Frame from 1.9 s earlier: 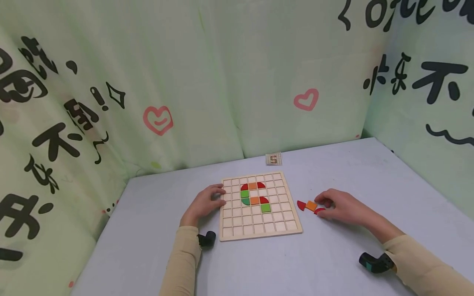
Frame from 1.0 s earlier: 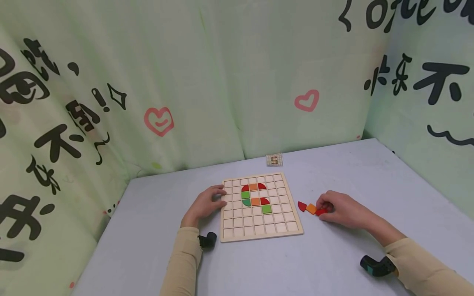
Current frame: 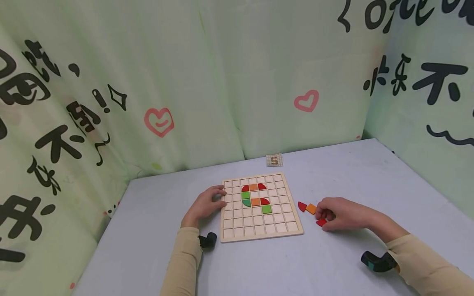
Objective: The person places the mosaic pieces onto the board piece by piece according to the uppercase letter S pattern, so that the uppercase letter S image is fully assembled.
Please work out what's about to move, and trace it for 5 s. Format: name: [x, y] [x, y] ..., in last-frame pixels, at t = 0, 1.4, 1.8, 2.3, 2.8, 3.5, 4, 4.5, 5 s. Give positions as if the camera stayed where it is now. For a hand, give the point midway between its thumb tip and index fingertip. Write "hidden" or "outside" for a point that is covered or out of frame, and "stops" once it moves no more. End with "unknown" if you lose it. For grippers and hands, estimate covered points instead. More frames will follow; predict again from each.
red quarter-circle mosaic piece: [321, 222] [295, 213] [283, 213] [269, 215] [268, 215] [270, 218] [269, 219] stops
right hand: [324, 223] [299, 213] [286, 214] [274, 215] [272, 215] [275, 216] [276, 218] [273, 219] [272, 218]

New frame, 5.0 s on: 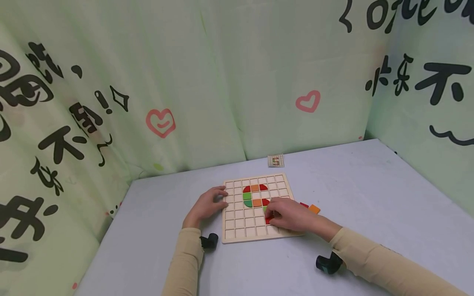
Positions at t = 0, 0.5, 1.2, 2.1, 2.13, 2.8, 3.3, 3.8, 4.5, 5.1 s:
orange square mosaic piece: [314, 209] [314, 209] hidden [314, 209] [314, 209] [315, 203] [288, 210] [265, 217] [259, 220] [259, 220]
right hand: [273, 219] [273, 219] [295, 205] [317, 208] [317, 208] [317, 204] [291, 208] [269, 217] [262, 219] [262, 219]

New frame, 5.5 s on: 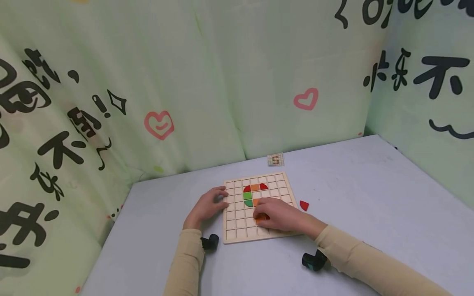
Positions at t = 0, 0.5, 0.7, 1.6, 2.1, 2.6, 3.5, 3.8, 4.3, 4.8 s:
red quarter-circle mosaic piece: [304, 206] [304, 206] [304, 206] [304, 206] [303, 204] [302, 204] [263, 215] [252, 220] [250, 223] [250, 225]
right hand: [262, 220] [262, 221] [261, 219] [309, 198] [307, 204] [306, 204] [268, 215] [257, 221] [255, 223] [256, 225]

